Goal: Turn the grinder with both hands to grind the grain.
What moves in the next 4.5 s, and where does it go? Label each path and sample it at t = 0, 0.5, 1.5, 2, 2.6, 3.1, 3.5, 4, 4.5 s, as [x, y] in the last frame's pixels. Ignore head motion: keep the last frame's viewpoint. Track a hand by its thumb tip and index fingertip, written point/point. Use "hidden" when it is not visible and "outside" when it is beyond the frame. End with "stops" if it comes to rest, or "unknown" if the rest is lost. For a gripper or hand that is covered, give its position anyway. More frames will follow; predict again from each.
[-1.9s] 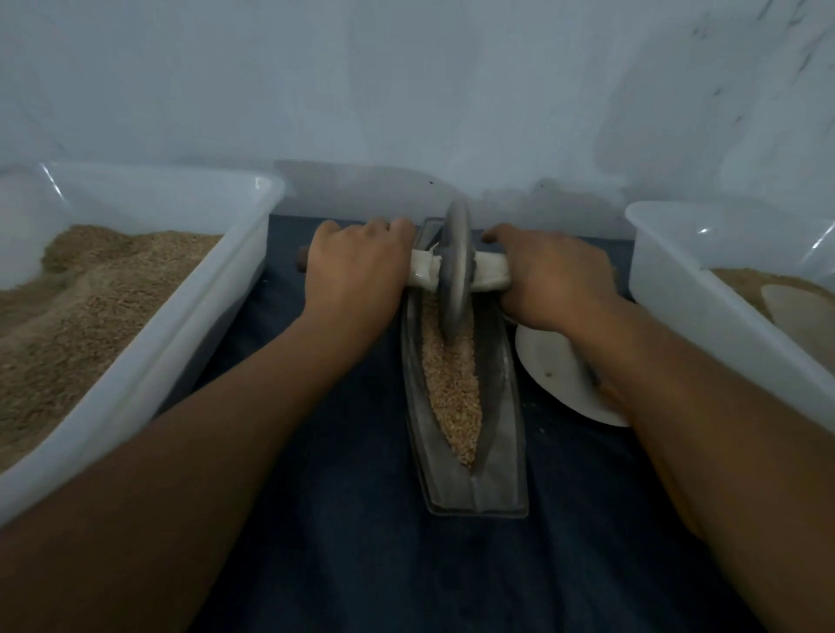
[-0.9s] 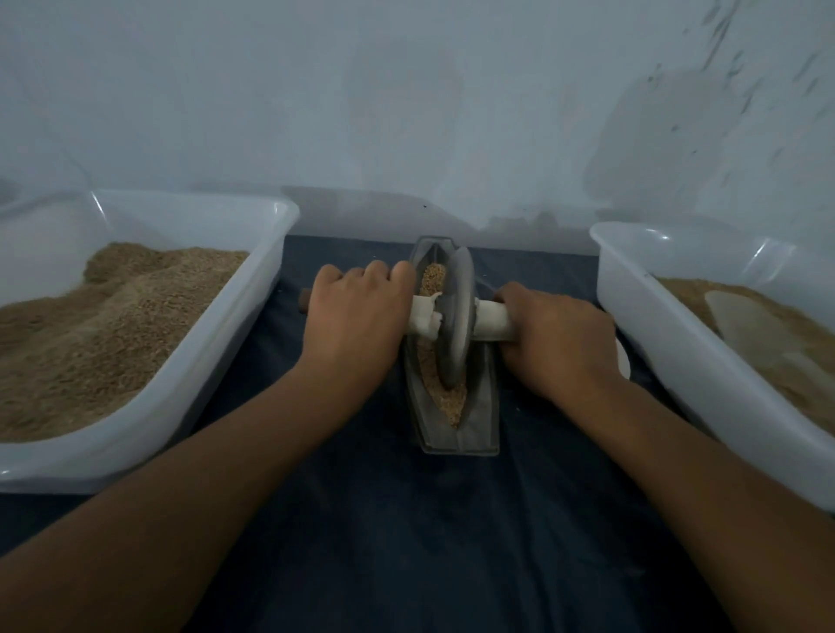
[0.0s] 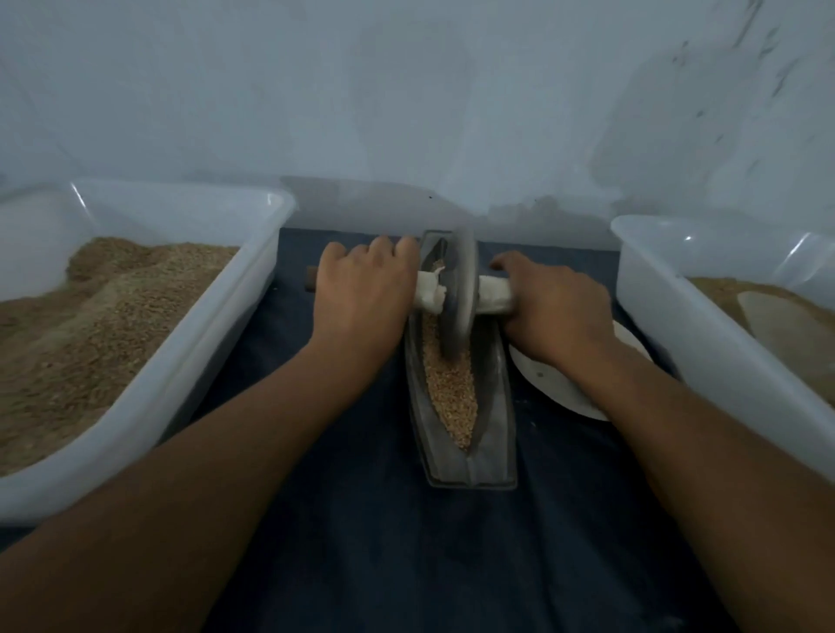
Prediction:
metal grinding wheel with white-wrapped handle: [459, 292] [462, 332] [453, 283] [466, 328] [459, 302] [453, 277] [458, 315] [457, 330] [455, 280]
left hand: [389, 271]/[398, 270] [378, 323]/[390, 305] [386, 267]/[392, 255] [381, 314]/[398, 292] [385, 281]/[394, 277] [388, 263]/[394, 254] [380, 307]/[391, 290] [376, 321]/[384, 307] [390, 262]/[397, 255]
right hand: [498, 310]/[494, 260] [522, 346]/[532, 333] [495, 303]/[486, 256] [519, 344]/[526, 331] [505, 318]/[508, 293] [487, 302]/[478, 233] [508, 335]/[525, 320] [511, 345]/[524, 329] [493, 306]/[487, 235]

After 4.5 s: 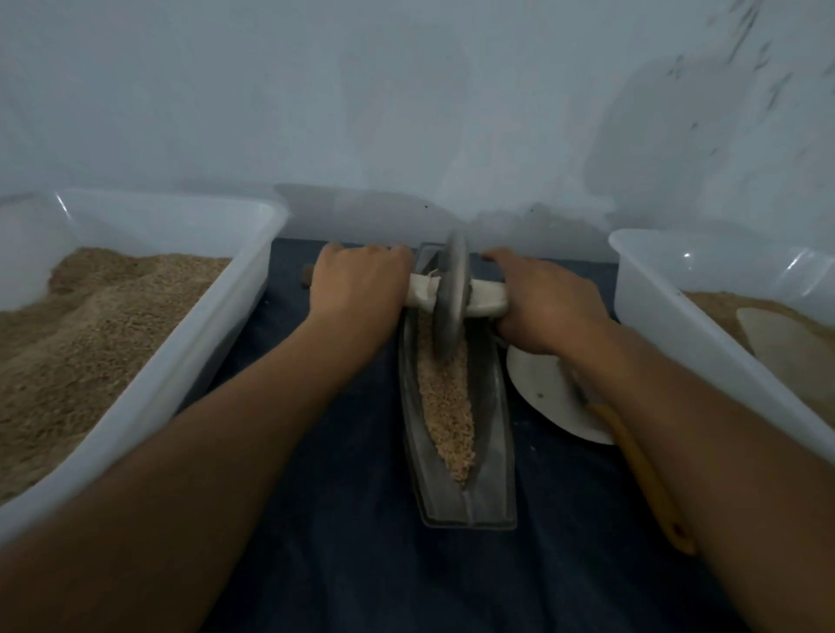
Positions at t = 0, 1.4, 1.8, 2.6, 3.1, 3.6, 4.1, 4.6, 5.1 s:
metal grinding wheel with white-wrapped handle: [451, 295] [454, 338] [451, 297] [453, 328] [457, 355] [450, 300] [454, 298] [456, 350] [453, 318]
left hand: [384, 277]/[392, 270] [374, 327]/[381, 312] [385, 286]/[389, 269] [375, 315]/[387, 299] [366, 351]/[375, 336] [382, 284]/[388, 281] [386, 276]/[393, 272] [382, 359]/[382, 328] [377, 303]/[387, 293]
right hand: [490, 322]/[484, 250] [505, 352]/[507, 322] [493, 322]/[480, 253] [501, 347]/[494, 314] [514, 364]/[522, 351] [493, 319]/[480, 267] [496, 318]/[493, 292] [518, 366]/[533, 357] [499, 336]/[498, 303]

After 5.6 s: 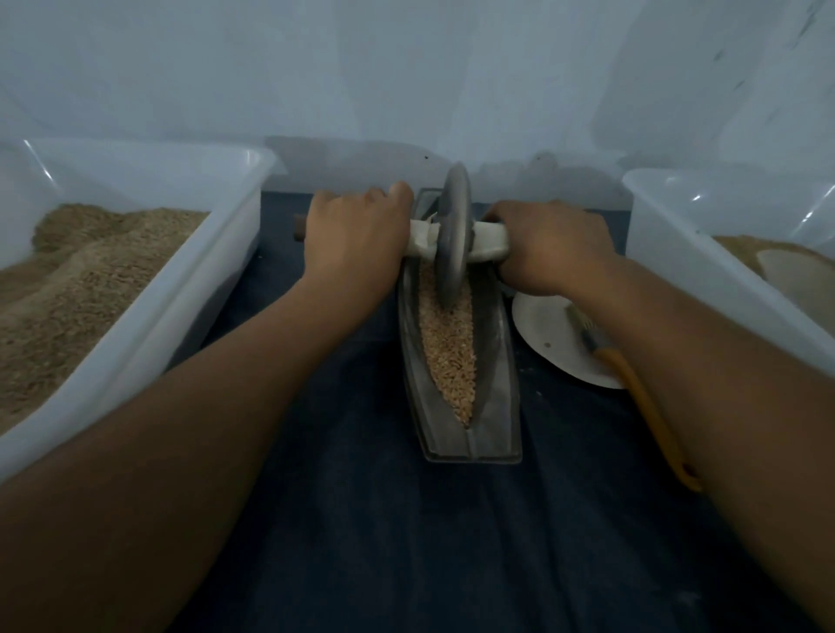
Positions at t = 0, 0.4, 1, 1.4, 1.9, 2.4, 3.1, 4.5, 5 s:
metal grinding wheel with white-wrapped handle: [453, 239] [457, 270] [450, 282] [452, 243] [453, 248] [461, 298] [457, 272] [453, 297] [450, 249]
left hand: [377, 226]/[386, 213] [373, 263]/[384, 239] [370, 286]/[372, 267] [377, 228]/[387, 219] [380, 232]/[390, 218] [378, 294]/[385, 268] [374, 262]/[380, 238] [372, 307]/[375, 273] [386, 234]/[389, 219]
right hand: [493, 261]/[484, 228] [511, 287]/[520, 271] [516, 291]/[521, 275] [499, 267]/[481, 206] [500, 269]/[489, 241] [524, 315]/[534, 303] [503, 296]/[494, 241] [519, 322]/[525, 301] [497, 276]/[481, 198]

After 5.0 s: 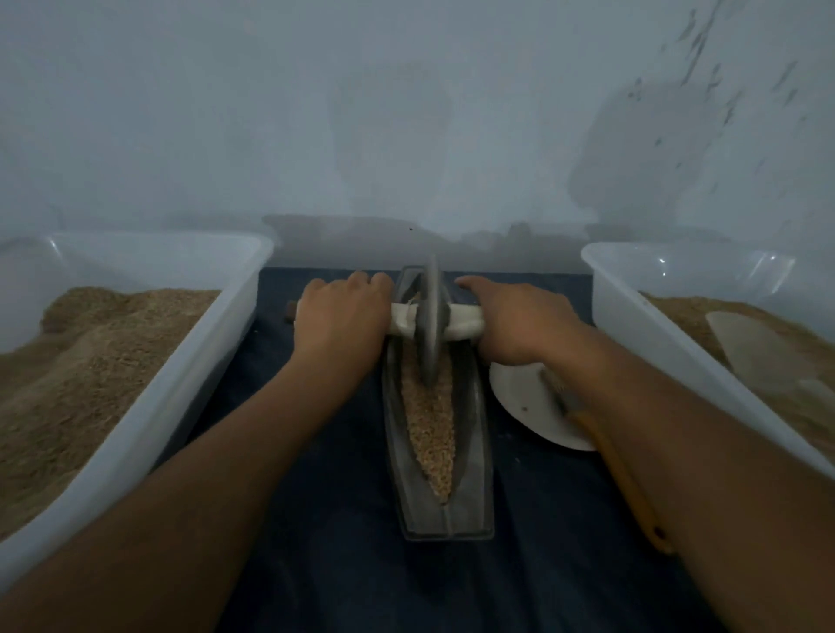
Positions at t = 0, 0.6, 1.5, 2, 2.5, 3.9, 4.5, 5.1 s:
metal grinding wheel with white-wrapped handle: [431, 321] [430, 331] [426, 341] [432, 317] [436, 357] [432, 353] [435, 348] [432, 331]
left hand: [372, 310]/[374, 297] [371, 326]/[375, 310] [374, 345]/[372, 328] [375, 303]/[378, 295] [378, 362]/[376, 334] [375, 352]/[376, 328] [372, 340]/[374, 326] [375, 341]/[367, 325]
right hand: [475, 344]/[457, 274] [478, 347]/[474, 323] [480, 358]/[478, 329] [467, 337]/[452, 276] [484, 368]/[484, 353] [492, 380]/[496, 354] [487, 358]/[478, 329] [483, 349]/[488, 330]

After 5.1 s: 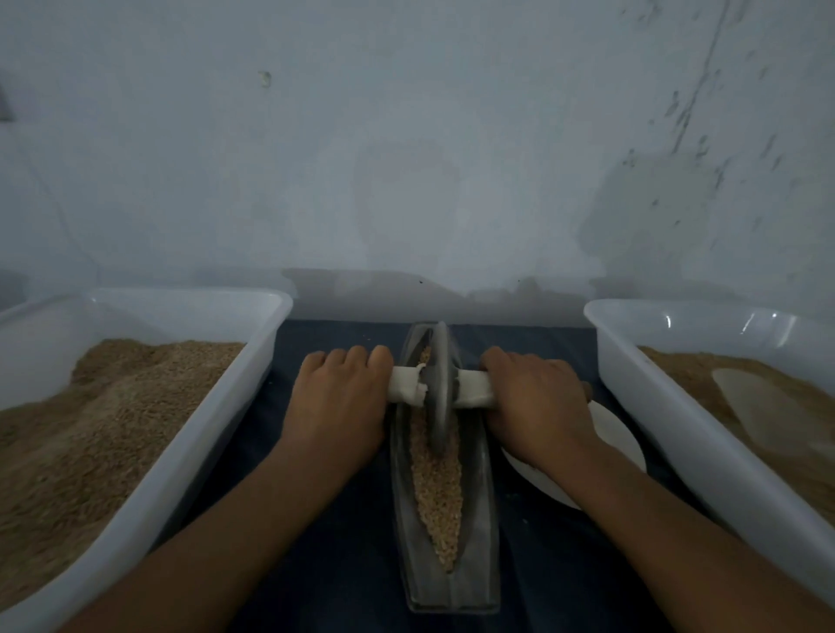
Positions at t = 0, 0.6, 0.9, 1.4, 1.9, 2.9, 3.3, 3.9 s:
metal grinding wheel with white-wrapped handle: [440, 386] [453, 437] [440, 414] [426, 365] [441, 393] [442, 379] [436, 368] [445, 429]
left hand: [384, 396]/[378, 381] [374, 478]/[386, 385] [396, 456]/[385, 353] [396, 344]/[390, 364] [412, 371]/[393, 393] [380, 377]/[385, 352] [383, 365]/[383, 350] [377, 431]/[380, 407]
right hand: [490, 404]/[495, 386] [534, 535]/[516, 435] [495, 420]/[474, 365] [448, 329]/[464, 360] [469, 373]/[466, 392] [492, 403]/[476, 342] [480, 380]/[469, 349] [518, 466]/[517, 433]

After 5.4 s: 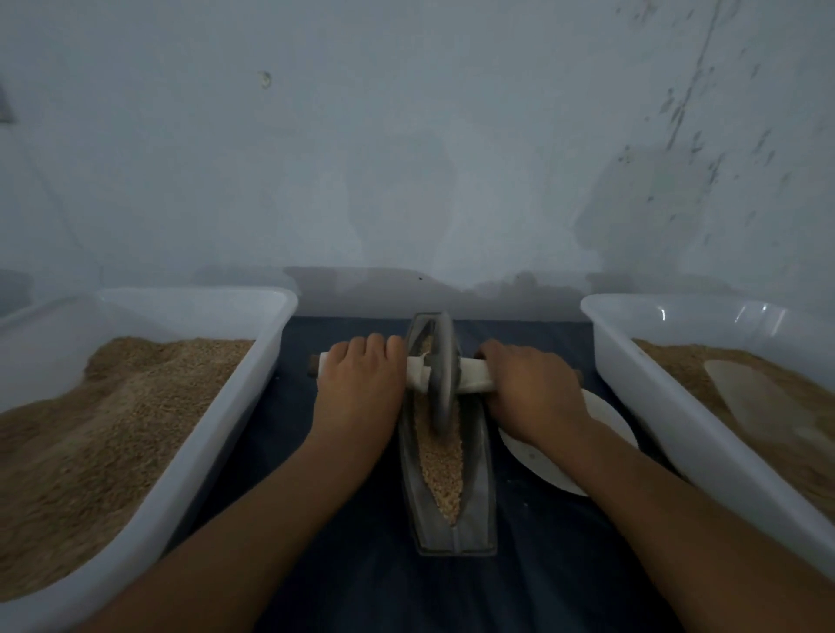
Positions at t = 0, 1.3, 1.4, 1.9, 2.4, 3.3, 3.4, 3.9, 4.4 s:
metal grinding wheel with white-wrapped handle: [442, 375] [442, 354] [442, 354] [446, 388] [450, 415] [441, 360] [443, 369] [458, 414] [440, 380]
left hand: [392, 372]/[394, 360] [390, 345]/[392, 330] [390, 345]/[393, 330] [383, 387]/[388, 374] [377, 415]/[386, 392] [381, 356]/[384, 348] [381, 366]/[386, 357] [386, 409]/[396, 387] [374, 386]/[382, 368]
right hand: [483, 386]/[484, 363] [478, 378]/[467, 350] [478, 376]/[469, 351] [496, 400]/[498, 394] [509, 432]/[507, 418] [482, 381]/[483, 363] [487, 384]/[489, 370] [512, 433]/[512, 417] [486, 390]/[482, 368]

